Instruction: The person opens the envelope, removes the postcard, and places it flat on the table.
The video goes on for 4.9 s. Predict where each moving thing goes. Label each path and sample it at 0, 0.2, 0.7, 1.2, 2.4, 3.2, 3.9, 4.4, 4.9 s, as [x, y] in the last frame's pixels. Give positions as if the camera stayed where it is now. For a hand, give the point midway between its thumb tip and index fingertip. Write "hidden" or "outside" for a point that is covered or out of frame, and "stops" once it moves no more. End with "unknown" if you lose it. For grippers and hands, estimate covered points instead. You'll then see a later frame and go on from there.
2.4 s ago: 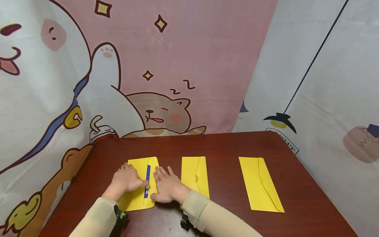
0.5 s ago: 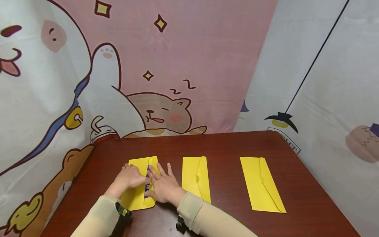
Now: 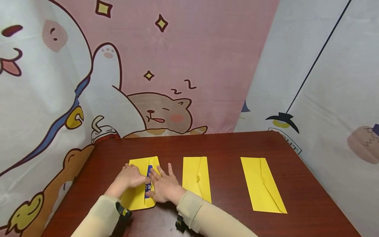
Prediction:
blue postcard with white writing: [149, 182] [149, 182] [151, 182] hidden [154, 181] [154, 179] [154, 179] [157, 179] [161, 177]

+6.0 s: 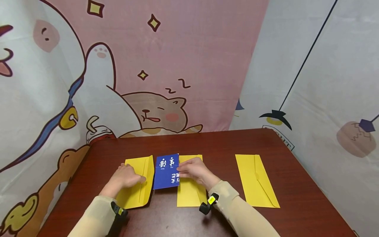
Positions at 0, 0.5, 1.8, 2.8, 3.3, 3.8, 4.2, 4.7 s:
blue postcard with white writing: [166, 171] [168, 172] [160, 180] [161, 200] stops
right hand: [181, 169] [183, 169] [176, 177] [181, 168] [191, 165] [196, 170] [195, 178] [195, 178]

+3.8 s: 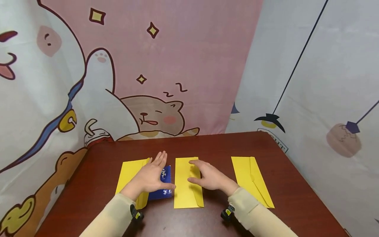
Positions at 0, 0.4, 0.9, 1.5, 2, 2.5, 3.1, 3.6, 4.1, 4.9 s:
left hand: [175, 170] [184, 176] [184, 179] unknown
right hand: [193, 171] [192, 179] [192, 180] [193, 179] [199, 177] [205, 176] [209, 178] unknown

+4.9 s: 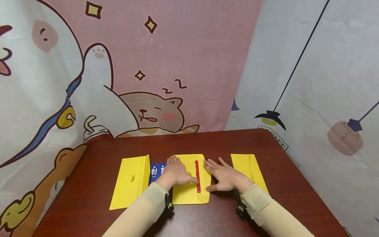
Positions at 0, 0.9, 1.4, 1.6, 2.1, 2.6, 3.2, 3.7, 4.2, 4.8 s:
right hand: [208, 177] [208, 177] [205, 175] [202, 175] [200, 179] [200, 178] unknown

